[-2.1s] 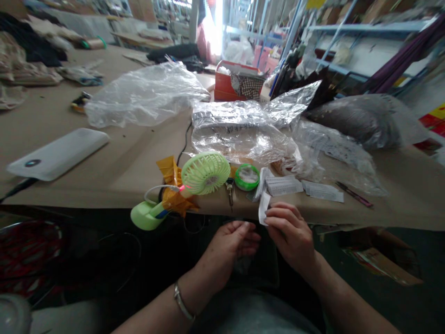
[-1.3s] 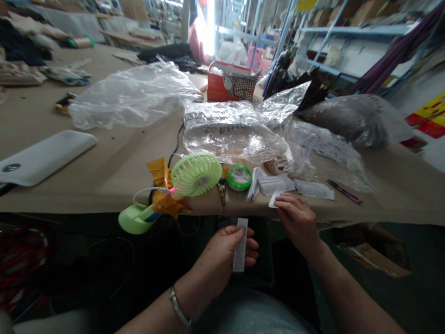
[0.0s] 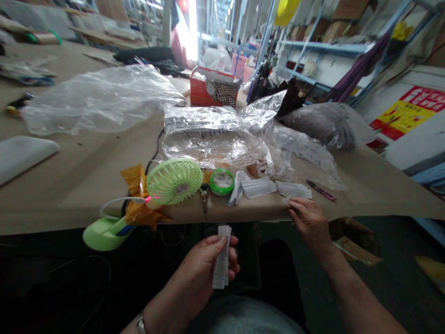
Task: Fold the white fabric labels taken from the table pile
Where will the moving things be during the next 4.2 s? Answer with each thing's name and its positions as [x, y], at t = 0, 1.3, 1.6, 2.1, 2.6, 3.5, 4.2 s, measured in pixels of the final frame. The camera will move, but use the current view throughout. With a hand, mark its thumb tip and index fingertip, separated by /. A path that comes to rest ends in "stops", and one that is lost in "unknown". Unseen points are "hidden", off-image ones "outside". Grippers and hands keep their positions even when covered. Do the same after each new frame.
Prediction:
white fabric label: [222, 257] [218, 261] [225, 276] [223, 274] [219, 270] [212, 265] [205, 245]
left hand: [229, 239]/[234, 242] [225, 243]/[231, 246] [236, 256]/[241, 267] [235, 254]/[238, 264] [232, 252]/[235, 259] [225, 245]/[227, 256] [204, 228]/[210, 232]
right hand: [288, 211]/[287, 203] [236, 254]/[230, 243] [241, 266]/[218, 245] [230, 257]/[216, 243] [228, 249]/[219, 236] [219, 237]/[224, 242] [211, 226]/[212, 232]

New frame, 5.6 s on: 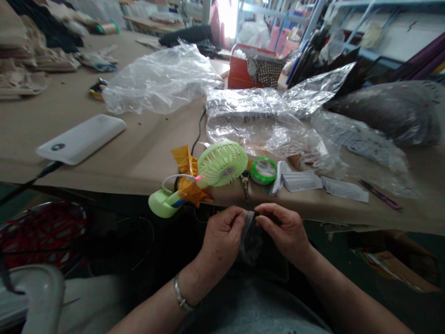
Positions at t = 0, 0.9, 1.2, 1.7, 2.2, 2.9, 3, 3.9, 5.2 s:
white fabric label: hidden [280, 206] [266, 232] [266, 238] [266, 239] [264, 242] [265, 243] [262, 244] [256, 243]
white fabric label: hidden hidden hidden [299, 195] [269, 234] [262, 243] [263, 244] hidden hidden
left hand: [245, 216]/[250, 224] [270, 218]/[275, 225] [273, 220]/[276, 222] [270, 224]/[275, 227] [280, 229]/[281, 231] [274, 228]/[276, 234] [273, 229]/[276, 236] [269, 232]/[272, 233] [264, 233]/[265, 233]
right hand: [258, 218]/[256, 215] [285, 224]/[280, 224] [289, 224]/[284, 211] [302, 206]/[297, 204] [275, 256]/[271, 262] [320, 216]/[321, 198] [325, 208]/[336, 188] [270, 257]/[261, 260] [268, 262]/[258, 266]

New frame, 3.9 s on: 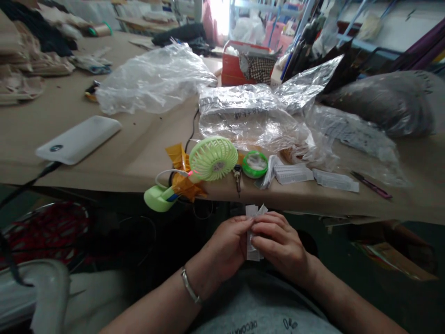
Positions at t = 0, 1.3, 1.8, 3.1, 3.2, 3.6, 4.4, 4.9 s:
white fabric label: [252, 233] [247, 232] [250, 236] [252, 252] [252, 251] [252, 251] [243, 243] [239, 223]
left hand: [259, 222]/[263, 223] [255, 224]/[257, 224] [257, 222]/[263, 228] [262, 236]/[266, 246] [262, 235]/[265, 245] [262, 236]/[266, 245] [252, 228]/[256, 238] [240, 212]/[244, 214]
right hand: [260, 245]/[251, 247] [258, 249]/[249, 253] [268, 236]/[263, 225] [261, 236]/[254, 218] [263, 236]/[256, 217] [261, 236]/[253, 221] [249, 220]/[253, 225] [244, 211]/[247, 215]

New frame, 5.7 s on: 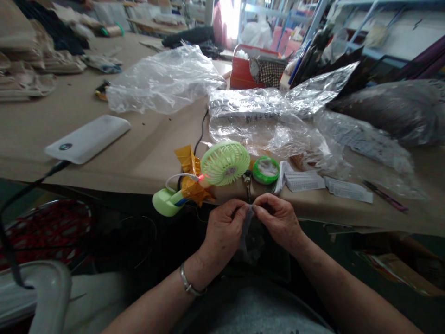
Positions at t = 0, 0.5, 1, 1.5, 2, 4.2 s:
left hand: [246, 208]/[252, 213] [246, 206]/[251, 210] [246, 215]/[250, 223] [243, 229]/[248, 226] [251, 233]/[254, 234] unknown
right hand: [254, 208]/[254, 212] [254, 206]/[253, 210] [264, 217]/[261, 213] [277, 175]/[273, 170] [282, 203]/[277, 194] unknown

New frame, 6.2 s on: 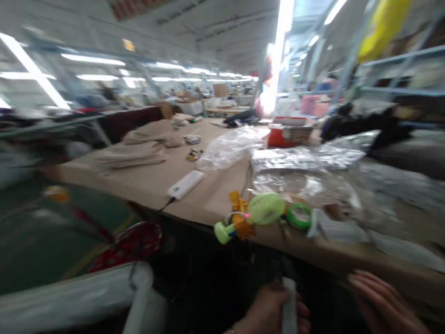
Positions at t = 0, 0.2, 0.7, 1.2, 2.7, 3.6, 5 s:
white fabric label: [289, 306] [289, 300] [293, 302] [312, 296] [307, 312] [297, 300] [286, 260]
left hand: [293, 287]/[298, 296] [296, 285]/[295, 286] [299, 290]/[298, 287] [317, 279]/[323, 283] [320, 294]/[325, 312] [309, 284]/[312, 294] [284, 247]/[290, 253]

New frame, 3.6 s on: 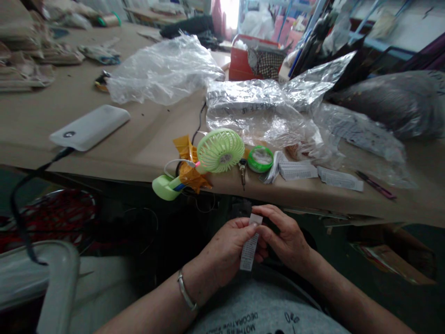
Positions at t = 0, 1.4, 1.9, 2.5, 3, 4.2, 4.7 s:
white fabric label: [250, 243] [242, 208] [241, 207] [242, 211] hidden hidden hidden
white fabric label: hidden hidden hidden hidden hidden [295, 181] [261, 223]
left hand: [263, 226]/[265, 234] [241, 196]/[247, 201] [240, 194]/[246, 199] [241, 199]/[247, 205] [246, 214]/[249, 213] [263, 210]/[267, 212] [266, 210]/[268, 212]
right hand: [260, 227]/[253, 212] [248, 195]/[248, 199] [247, 193]/[247, 197] [254, 200]/[253, 200] [273, 190]/[272, 181] [297, 191]/[293, 191] [267, 239]/[265, 245]

